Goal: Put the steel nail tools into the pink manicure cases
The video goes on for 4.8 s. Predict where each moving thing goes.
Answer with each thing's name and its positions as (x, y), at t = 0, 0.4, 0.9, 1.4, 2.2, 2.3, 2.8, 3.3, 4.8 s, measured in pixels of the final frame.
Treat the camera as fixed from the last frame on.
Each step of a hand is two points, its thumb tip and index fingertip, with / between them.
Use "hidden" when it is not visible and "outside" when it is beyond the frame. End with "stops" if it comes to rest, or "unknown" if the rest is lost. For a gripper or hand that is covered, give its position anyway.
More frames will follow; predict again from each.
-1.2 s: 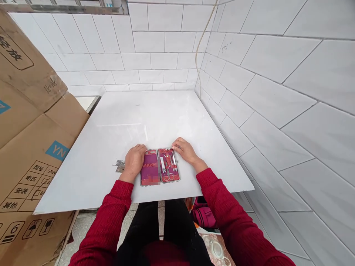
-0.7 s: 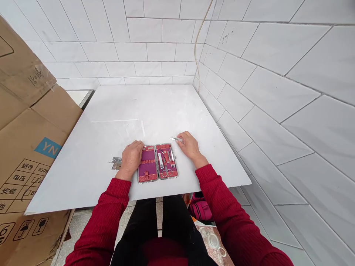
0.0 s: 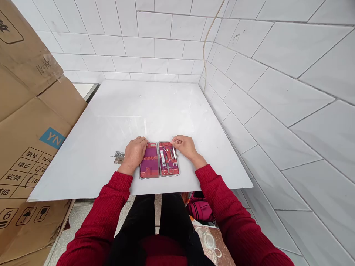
steel cuticle nipper: (168, 154) (168, 154) (168, 146) (169, 141) (178, 139) stops
large steel nail clipper: (163, 158) (163, 158) (163, 158) (163, 158) (163, 158) (163, 158) (163, 158) (163, 160) (185, 149)
right hand: (171, 142)/(173, 145) (171, 143)/(178, 148) (177, 138)/(181, 143) (175, 140)/(172, 136) (185, 138)/(179, 136) (181, 137)/(179, 139) (170, 144)/(174, 149) (165, 168)/(171, 173) (176, 169)/(175, 171)

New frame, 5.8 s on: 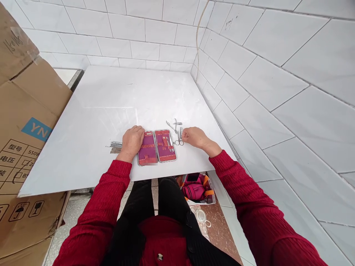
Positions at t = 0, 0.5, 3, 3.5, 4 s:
right hand: (186, 139)/(185, 141) (172, 139)/(171, 142) unknown

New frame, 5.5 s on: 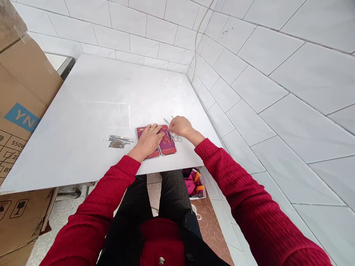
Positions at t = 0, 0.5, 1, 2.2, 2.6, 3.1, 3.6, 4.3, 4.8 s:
slim steel manicure tool: (171, 134) (170, 136) (169, 135) (175, 125) hidden hidden hidden hidden hidden
thin steel manicure pick: hidden hidden hidden hidden (169, 136) (167, 137) (167, 137) (170, 127) hidden
right hand: (172, 129)/(171, 131) (169, 134)/(170, 131) (166, 134)/(169, 129) (174, 120)/(175, 124) (170, 133)/(170, 133) (169, 138)/(167, 137) (164, 136)/(163, 134) (169, 124)/(170, 125) (182, 123)/(181, 124)

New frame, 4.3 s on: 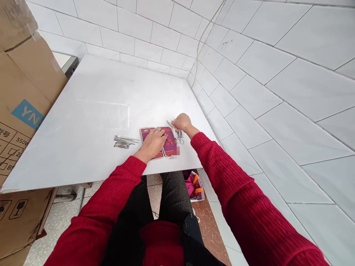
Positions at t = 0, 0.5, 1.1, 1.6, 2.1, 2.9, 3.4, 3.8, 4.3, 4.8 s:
left hand: (164, 139)/(166, 139) (161, 135)/(165, 135) (150, 161)/(154, 155) (151, 161)/(153, 153) (151, 162)/(154, 154) (151, 164)/(152, 155) (151, 163)/(153, 154) (151, 163)/(153, 155) (152, 166)/(153, 157) (126, 165)/(127, 156)
right hand: (172, 126)/(174, 126) (185, 125)/(184, 126) (184, 127)/(182, 128) (184, 126)/(180, 127) (166, 135)/(165, 134) (168, 133)/(168, 135) (169, 129)/(166, 131) (168, 134)/(166, 134) (166, 133)/(162, 133) (131, 148)/(120, 147)

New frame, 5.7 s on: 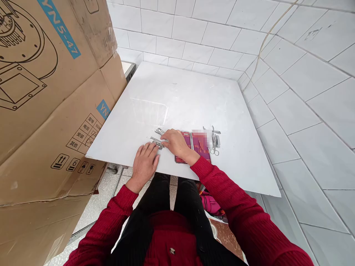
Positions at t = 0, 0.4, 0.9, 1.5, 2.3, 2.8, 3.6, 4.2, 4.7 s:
thin steel cuticle pusher: hidden (157, 138) (157, 138) (156, 138) (164, 135) (176, 133) (178, 133) (178, 135) (177, 136)
left hand: (158, 156)/(160, 147) (157, 156)/(161, 147) (157, 156)/(161, 148) (157, 156)/(160, 149) (157, 156)/(160, 148) (160, 158)/(164, 150) (175, 166)/(180, 161) stops
right hand: (162, 141)/(160, 141) (165, 137)/(164, 141) (167, 136)/(166, 140) (162, 139)/(161, 144) (166, 136)/(164, 137) (178, 138)/(174, 126) (182, 139)/(175, 130) (178, 137)/(175, 129) (179, 135)/(175, 128)

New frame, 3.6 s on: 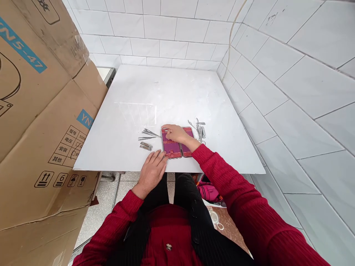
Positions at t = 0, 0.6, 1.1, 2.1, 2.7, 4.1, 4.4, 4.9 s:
thin steel cuticle pusher: (164, 132) (164, 134) (164, 134) (164, 139) hidden hidden hidden (164, 141)
flat steel nail tool: (146, 138) (146, 138) (146, 138) (146, 138) (146, 138) (150, 133) (158, 131) (165, 129)
right hand: (169, 136)/(161, 129) (164, 135)/(161, 128) (165, 134)/(161, 127) (167, 133)/(163, 132) (157, 137)/(157, 140) (150, 134)/(150, 136) (158, 136)/(156, 126) (166, 134)/(163, 123)

